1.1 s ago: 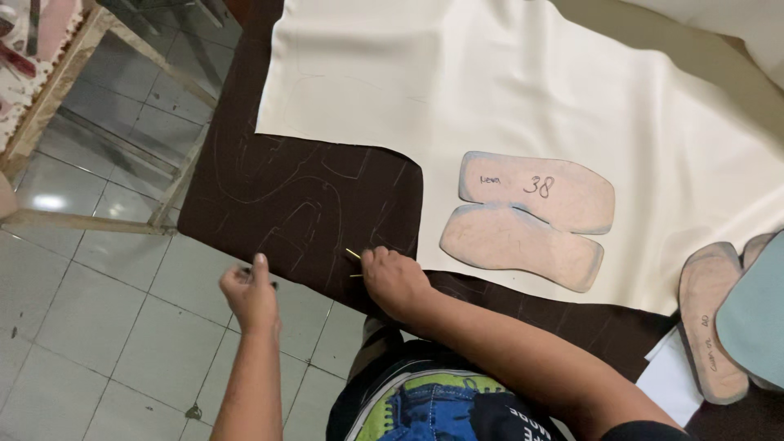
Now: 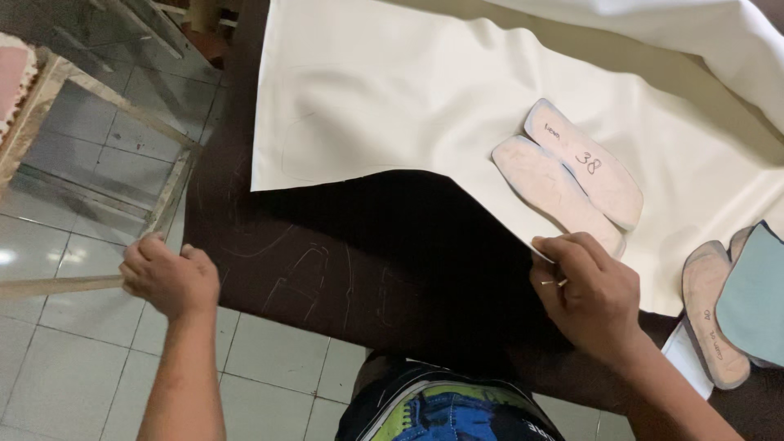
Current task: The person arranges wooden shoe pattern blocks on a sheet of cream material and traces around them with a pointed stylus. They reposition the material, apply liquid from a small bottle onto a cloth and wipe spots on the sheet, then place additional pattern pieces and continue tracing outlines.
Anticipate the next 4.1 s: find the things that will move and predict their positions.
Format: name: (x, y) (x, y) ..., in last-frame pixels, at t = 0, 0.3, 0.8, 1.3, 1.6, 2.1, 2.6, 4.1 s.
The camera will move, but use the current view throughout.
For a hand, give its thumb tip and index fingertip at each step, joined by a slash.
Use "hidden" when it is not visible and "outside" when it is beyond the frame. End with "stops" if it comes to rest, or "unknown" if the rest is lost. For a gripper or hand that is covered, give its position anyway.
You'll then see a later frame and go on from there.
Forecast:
cream material sheet: (472, 116) (475, 112) (471, 114) (462, 129) (465, 137) stops
thin yellow stylus: (552, 281) (541, 288) (476, 332) (455, 294) (678, 275) (748, 319) outside hidden
stack of teal fabric pieces: (755, 298) (755, 298) (755, 298) (755, 298) (755, 298) (755, 298) (766, 299) outside
left hand: (196, 241)/(184, 235) (406, 221)/(406, 205) outside/(358, 0) (285, 136)/(264, 125) (419, 193)/(417, 167) (473, 228)/(461, 185) (517, 275)/(519, 237) (576, 335)/(576, 292)
right hand: (537, 258)/(539, 243) (529, 258)/(528, 239) (478, 302)/(473, 284) (454, 290)/(456, 274) (658, 263)/(680, 261) (686, 354)/(739, 330) (768, 353)/outside outside

